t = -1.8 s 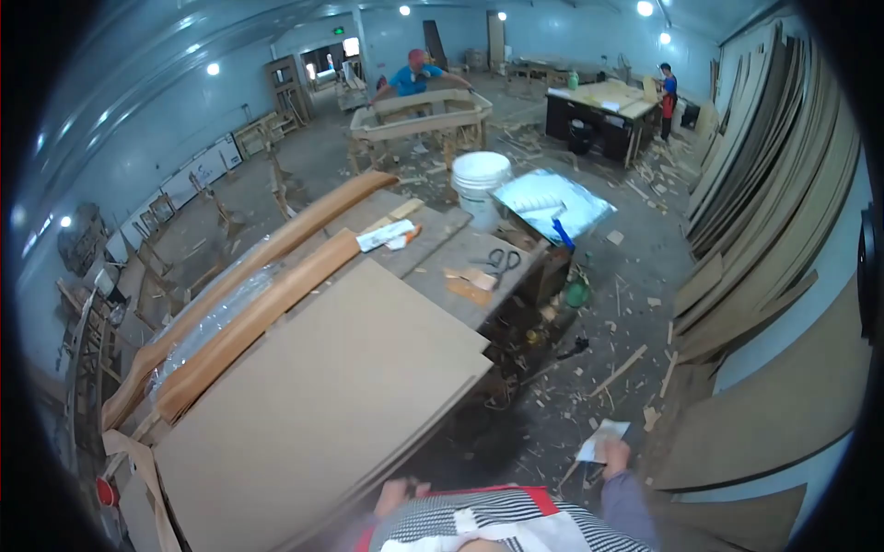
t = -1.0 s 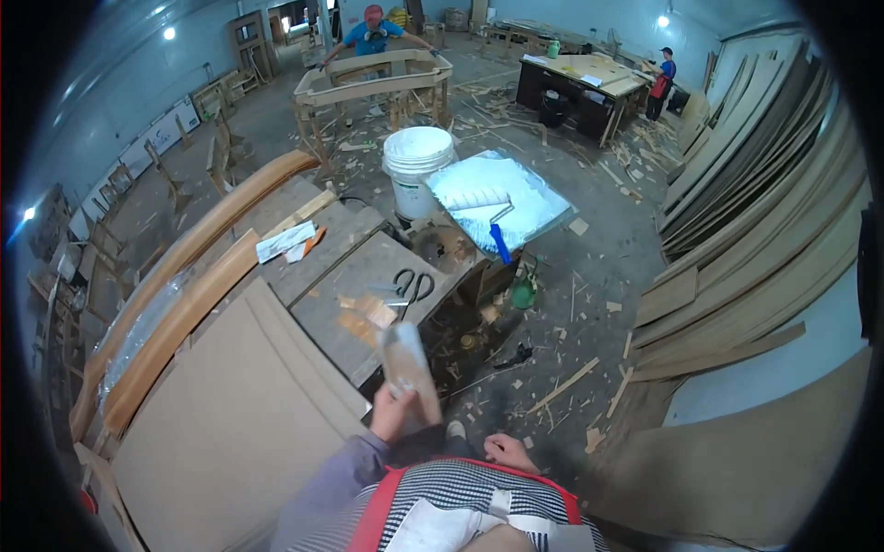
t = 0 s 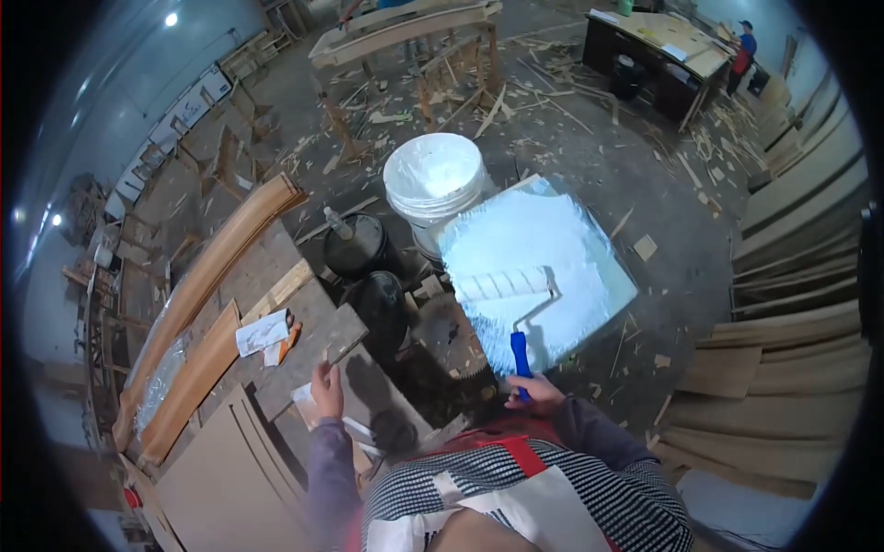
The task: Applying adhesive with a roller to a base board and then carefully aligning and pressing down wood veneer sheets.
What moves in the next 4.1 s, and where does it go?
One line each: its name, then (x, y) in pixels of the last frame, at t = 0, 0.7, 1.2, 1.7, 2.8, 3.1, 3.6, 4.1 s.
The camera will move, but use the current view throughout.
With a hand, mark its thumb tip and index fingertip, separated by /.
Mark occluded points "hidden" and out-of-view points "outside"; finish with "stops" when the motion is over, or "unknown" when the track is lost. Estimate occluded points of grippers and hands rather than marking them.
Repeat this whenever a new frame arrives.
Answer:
paint roller with blue handle: (508, 283) (439, 162) (435, 176) (431, 188) (554, 283) (542, 223) (543, 265) (545, 254)
left hand: (335, 367)/(327, 363) (347, 316)/(337, 318) (347, 308)/(336, 310) (348, 310)/(338, 313) (400, 446)/(399, 440) (429, 445)/(430, 439) (428, 441)/(430, 435) (433, 423)/(435, 417)
right hand: (512, 379)/(512, 384) (504, 170)/(505, 162) (403, 182)/(404, 182) (476, 156)/(476, 154) (570, 349)/(576, 366) (561, 304)/(568, 321) (562, 359)/(568, 373) (561, 343)/(570, 356)

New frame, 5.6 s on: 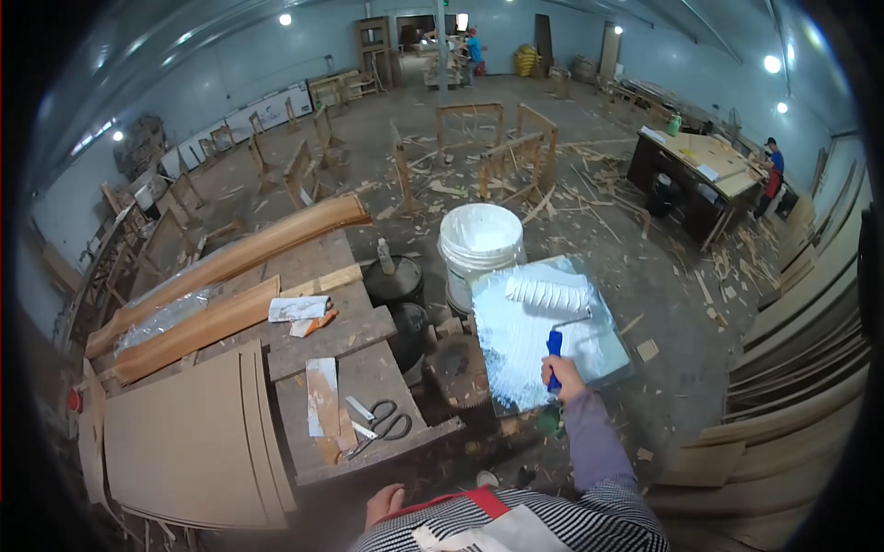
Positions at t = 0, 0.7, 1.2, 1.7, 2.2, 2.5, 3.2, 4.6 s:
paint roller with blue handle: (550, 293) (539, 360) (551, 311) (536, 358) (543, 342) (460, 370) (183, 416) (104, 424)
left hand: (402, 493)/(400, 489) (427, 478)/(423, 476) (424, 510)/(421, 509) (414, 514)/(409, 510) (409, 535)/(407, 532) (398, 534)/(398, 532) outside (162, 549)/(166, 549)
right hand: (545, 360)/(548, 370) (551, 404)/(558, 408) (529, 360)/(532, 369) (540, 426)/(548, 432) (535, 383)/(541, 389) (526, 402)/(538, 405) (283, 491)/(282, 480) (125, 446)/(129, 447)

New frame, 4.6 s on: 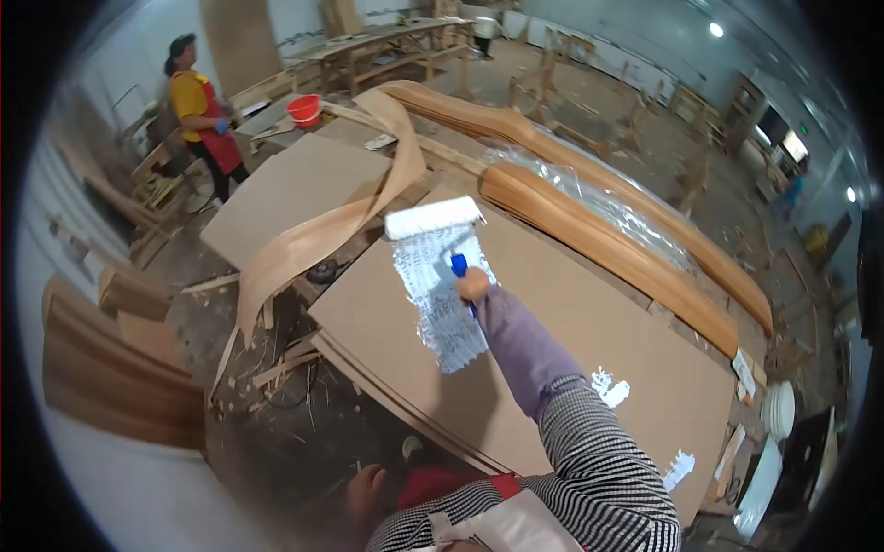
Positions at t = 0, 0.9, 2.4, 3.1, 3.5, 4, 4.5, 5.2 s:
paint roller with blue handle: (434, 218) (708, 438) (535, 414) (622, 439) (447, 278) (446, 199) (382, 279) (346, 314)
left hand: (385, 474)/(382, 468) (451, 437)/(454, 447) (432, 491)/(438, 495) (454, 469)/(456, 475) (325, 366)/(332, 365) (316, 315)/(316, 303) (320, 325)/(326, 328) (318, 330)/(323, 334)
right hand: (456, 286)/(460, 291) (733, 491)/(735, 487) (623, 456)/(625, 447) (687, 483)/(688, 475) (462, 359)/(466, 372) (440, 250)/(432, 267) (353, 344)/(345, 362) (316, 378)/(300, 401)

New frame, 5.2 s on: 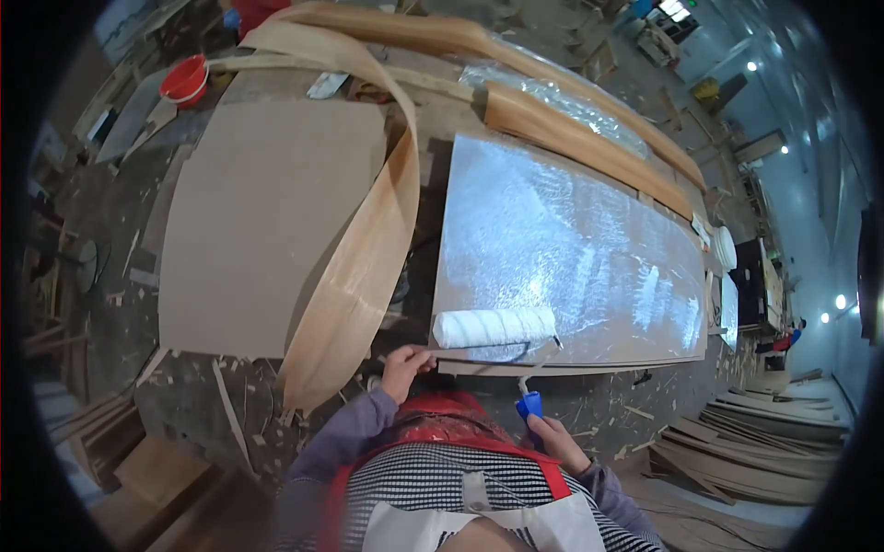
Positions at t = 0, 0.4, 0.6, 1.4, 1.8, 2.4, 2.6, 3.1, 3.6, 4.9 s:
paint roller with blue handle: (495, 327) (529, 154) (513, 205) (566, 191) (656, 265) (587, 198) (633, 222) (697, 263) (677, 258) (641, 324)
left hand: (426, 353)/(431, 352) (429, 356)/(433, 356) (419, 355)/(426, 358) (394, 362)/(402, 362) (410, 363)/(411, 368) (467, 408)/(460, 408) (588, 394)/(587, 395) (632, 373)/(626, 376) (628, 369)/(624, 371) (639, 356)/(634, 351)
right hand: (532, 405)/(528, 433) (522, 216)/(516, 236) (552, 285)/(556, 298) (625, 219)/(625, 215) (706, 284)/(706, 278) (629, 210)/(622, 203) (667, 232)/(664, 227) (725, 277)/(724, 273) (687, 308)/(687, 301) (680, 335)/(679, 327)

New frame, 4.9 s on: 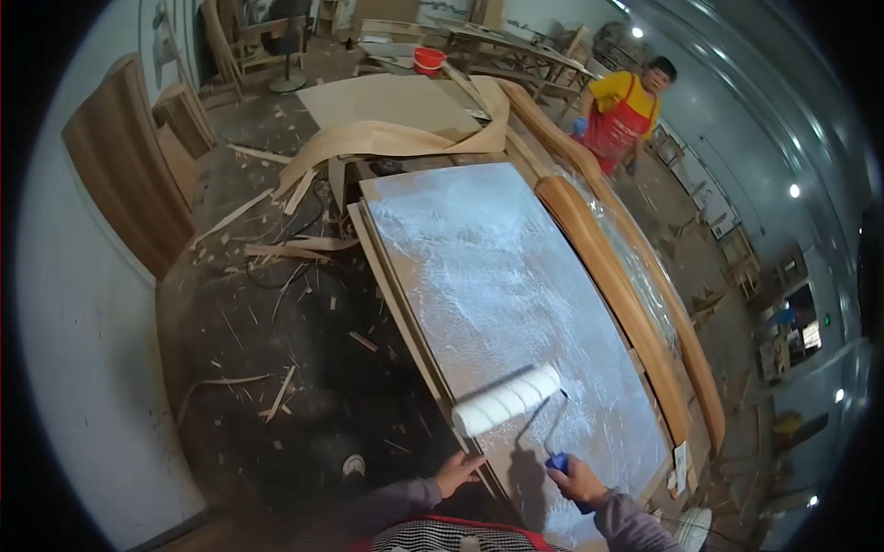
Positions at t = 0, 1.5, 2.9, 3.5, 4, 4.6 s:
paint roller with blue handle: (507, 400) (538, 296) (582, 536) (631, 413) (609, 509) (576, 538)
large tan base board: (525, 331) (512, 366) (507, 378) (508, 383) (518, 383) (524, 389)
left hand: (478, 452)/(480, 450) (469, 463)/(467, 461) (457, 461)/(458, 456) (455, 456)/(450, 458) (451, 453)/(443, 455) (461, 453)/(454, 455)
right hand: (547, 465)/(555, 463) (544, 356)/(553, 363) outside (638, 466)/(643, 466) outside outside

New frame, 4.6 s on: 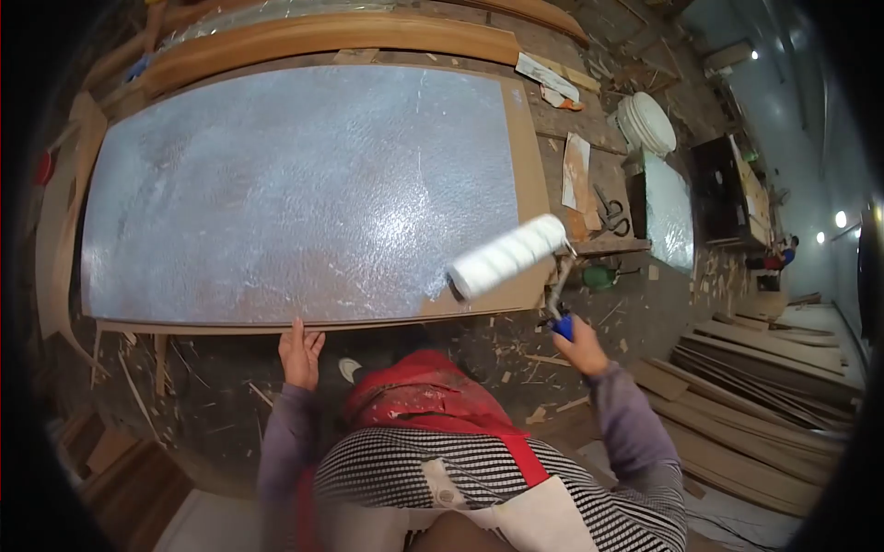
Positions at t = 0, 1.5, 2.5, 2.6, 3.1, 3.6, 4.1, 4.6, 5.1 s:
paint roller with blue handle: (508, 257) (93, 284) (96, 282) (87, 305) (112, 164) (220, 135) (106, 180) (256, 116) (380, 116)
large tan base board: (297, 200) (171, 216) (155, 230) (155, 230) (159, 208) (164, 202) (185, 193) (249, 186) (249, 186)
left hand: (299, 323)/(303, 327) (209, 329)/(224, 322) (102, 338)/(110, 328) (94, 330)/(101, 322) (99, 316)/(100, 317) (101, 323)/(101, 325) (105, 326)/(105, 329) (137, 341)/(141, 336) (145, 329)/(153, 327)
right hand: (556, 335)/(564, 322) (129, 277)/(133, 257) (96, 226)/(94, 207) (84, 246)/(80, 229) (107, 107)/(109, 96) (228, 135)/(251, 118) (131, 158)/(145, 145) (325, 108)/(342, 98) (465, 105)/(482, 97)

